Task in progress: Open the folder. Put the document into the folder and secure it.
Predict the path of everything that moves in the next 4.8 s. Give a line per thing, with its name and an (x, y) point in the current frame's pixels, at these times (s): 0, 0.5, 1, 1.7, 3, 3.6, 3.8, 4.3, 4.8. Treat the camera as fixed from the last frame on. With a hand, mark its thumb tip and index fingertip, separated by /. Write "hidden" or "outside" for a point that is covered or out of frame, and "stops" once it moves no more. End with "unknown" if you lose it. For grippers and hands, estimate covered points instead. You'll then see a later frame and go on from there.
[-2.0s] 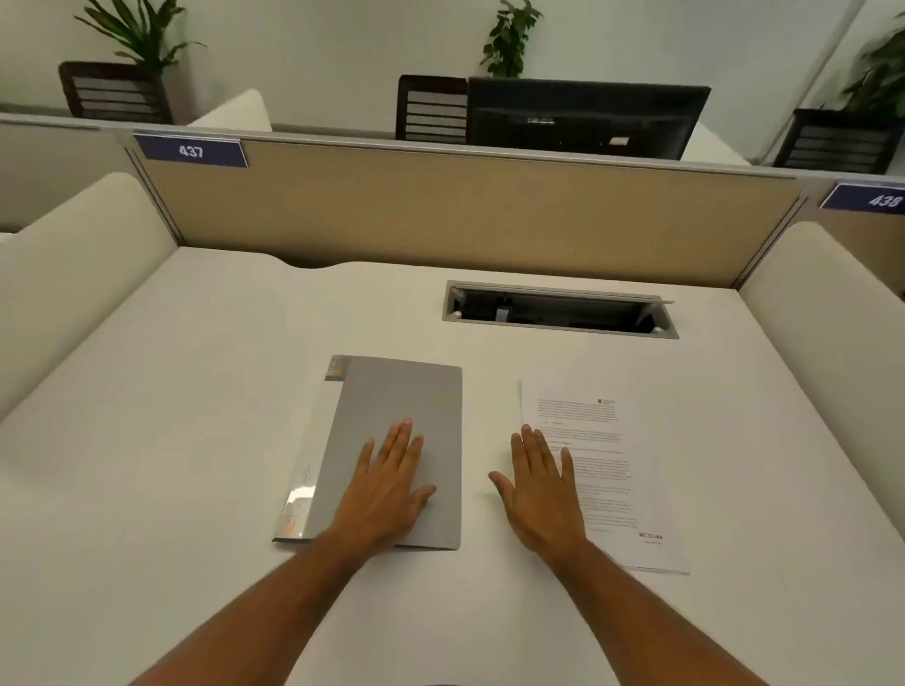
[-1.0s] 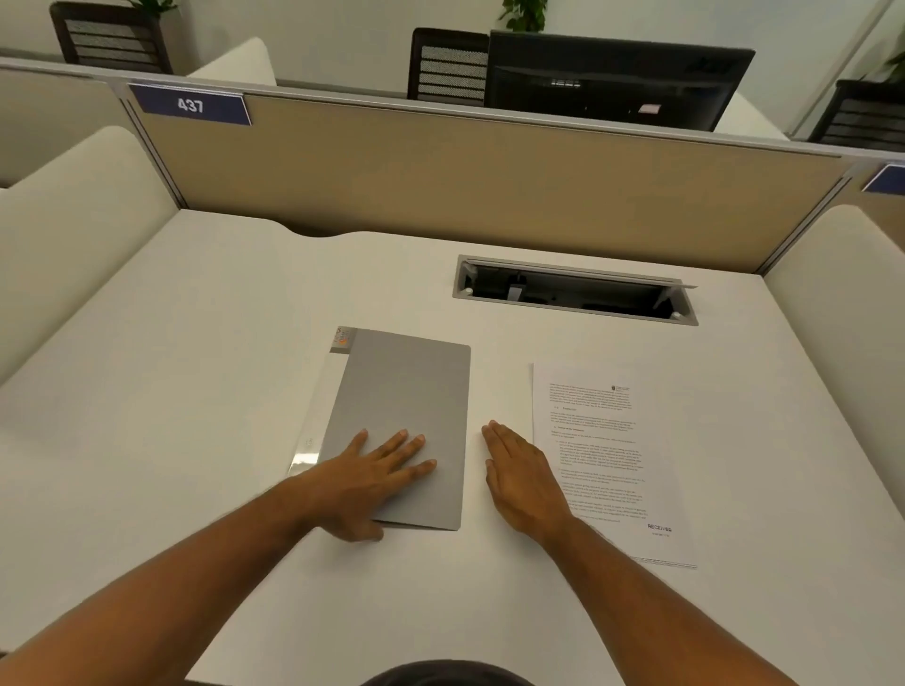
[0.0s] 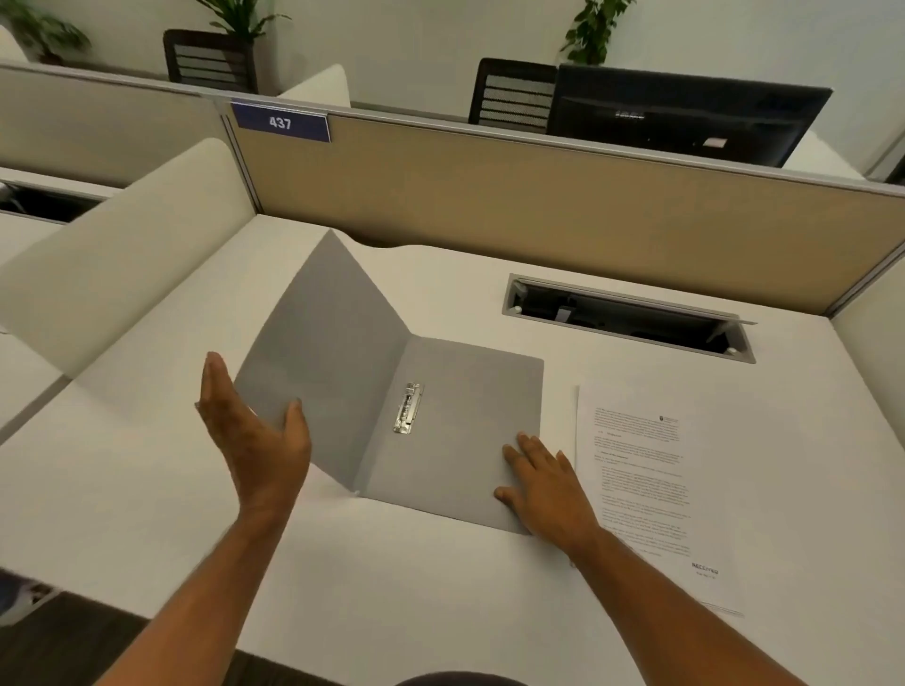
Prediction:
grey folder: (396, 403) (380, 410) stops
left hand: (294, 402)/(210, 360) (277, 421)/(203, 381) (399, 430)/(391, 426) (399, 417)/(382, 423) (428, 351)/(422, 349) (601, 527)/(608, 470) stops
right hand: (500, 482)/(511, 440) (497, 482)/(509, 438) (498, 488)/(509, 444) (497, 489)/(508, 445) (495, 483)/(504, 444) (702, 501)/(735, 518) (689, 498)/(730, 517) (690, 466)/(705, 501) (712, 503)/(720, 509)

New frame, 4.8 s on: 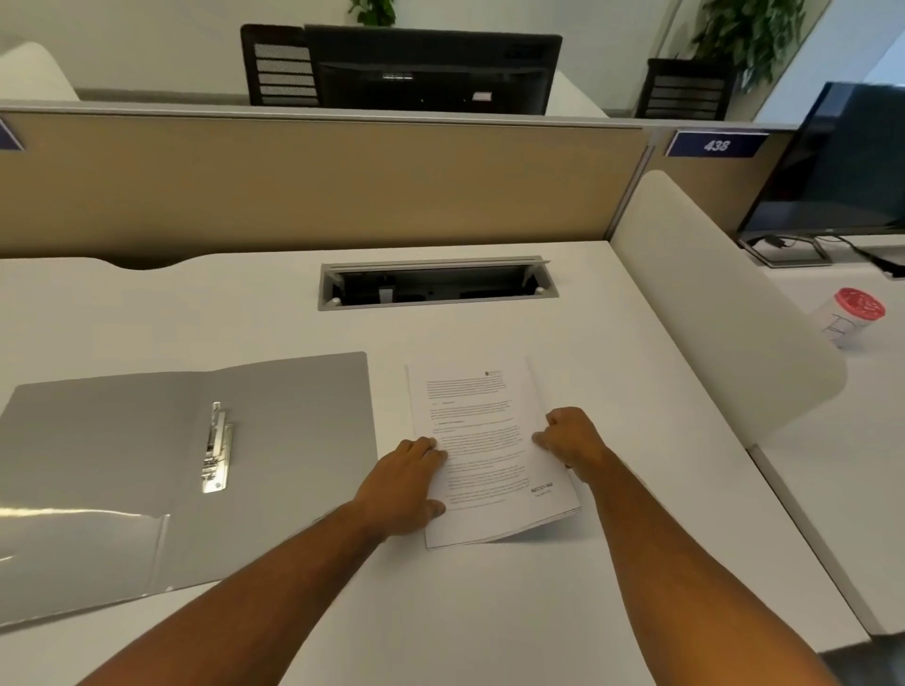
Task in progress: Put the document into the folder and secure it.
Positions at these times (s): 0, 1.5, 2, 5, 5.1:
white printed document: (485, 446) (290, 458) (287, 453) (279, 455) (276, 455)
left hand: (448, 502)/(445, 443) (182, 452)/(193, 440) (186, 461)/(200, 450) (215, 477)/(214, 463) (218, 429)/(221, 417)
right hand: (538, 437)/(545, 440) (351, 447)/(350, 438) (349, 440)/(350, 435) unknown

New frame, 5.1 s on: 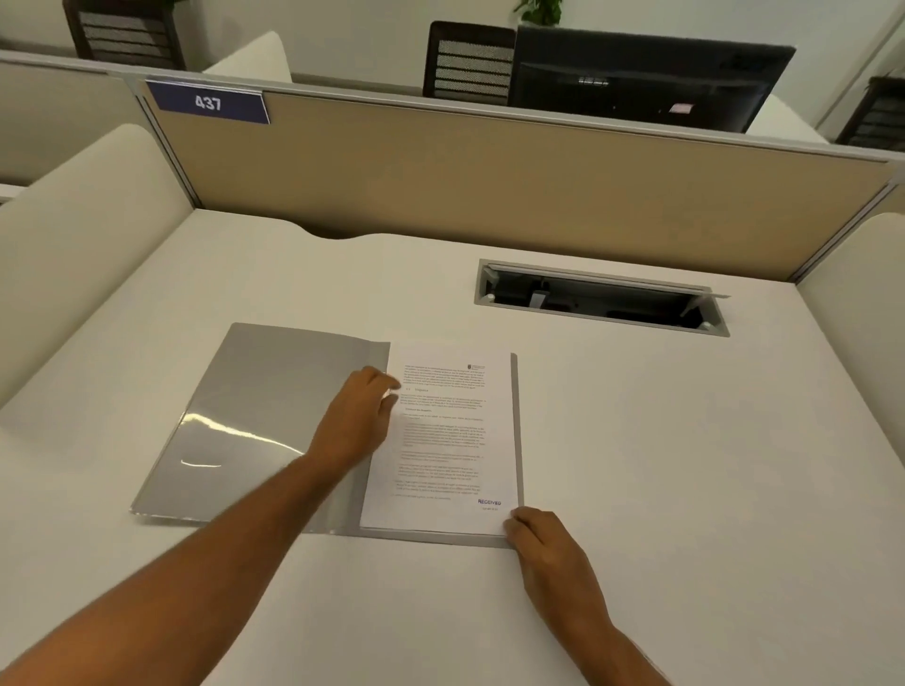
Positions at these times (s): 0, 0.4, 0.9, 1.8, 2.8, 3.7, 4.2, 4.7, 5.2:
left hand: (393, 399)/(395, 388) (474, 350)/(481, 334) (502, 348)/(520, 349) (505, 353)/(512, 353) (507, 359)/(519, 344) (364, 394)/(371, 402) (363, 378)/(376, 392) (365, 414)/(369, 410) (375, 442)/(353, 438)
right hand: (517, 536)/(502, 523) (505, 533)/(500, 526) (528, 527)/(506, 506) (516, 544)/(515, 512) (511, 547)/(513, 522) (525, 435)/(516, 424) (522, 434)/(515, 422) stops

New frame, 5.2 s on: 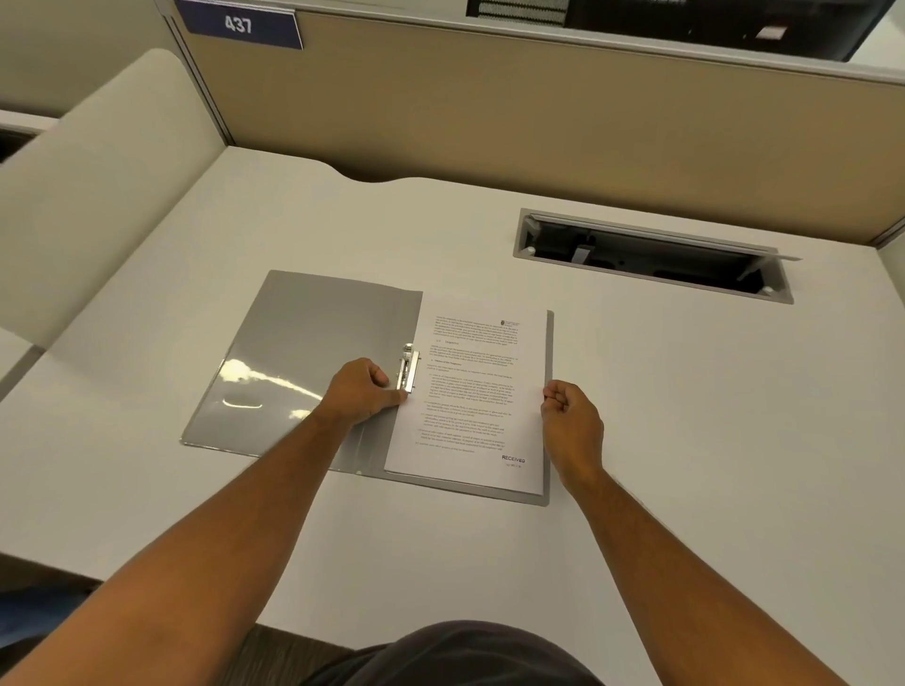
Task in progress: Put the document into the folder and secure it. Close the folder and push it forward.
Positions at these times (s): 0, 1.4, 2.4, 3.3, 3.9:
grey folder: (382, 379) (380, 381) (393, 380) (477, 392) (482, 388)
left hand: (406, 394)/(385, 389) (277, 351)/(238, 345) (281, 251)/(292, 242) (436, 393)/(399, 375) (437, 382)/(420, 375)
right hand: (551, 396)/(547, 387) (532, 407)/(545, 384) (528, 405)/(543, 383) (594, 382)/(572, 395) (537, 425)/(544, 408)

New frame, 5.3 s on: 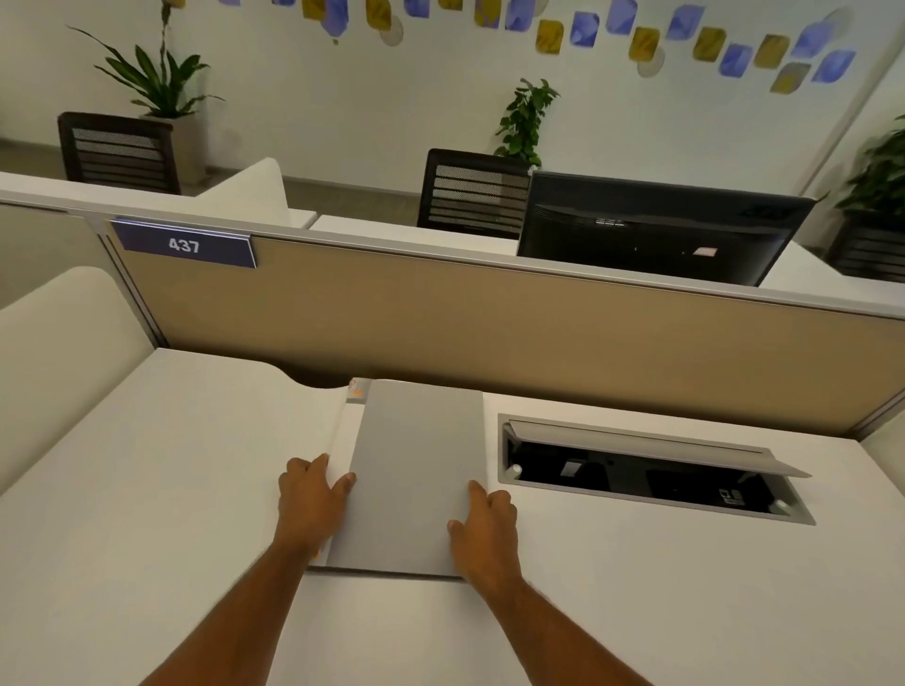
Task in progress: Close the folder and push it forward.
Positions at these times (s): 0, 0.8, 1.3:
grey folder: (406, 477) (409, 487) (409, 497)
left hand: (349, 471)/(321, 457) (348, 481)/(326, 473) (344, 491)/(319, 478)
right hand: (455, 516)/(474, 480) (449, 535)/(463, 503) (448, 545)/(466, 505)

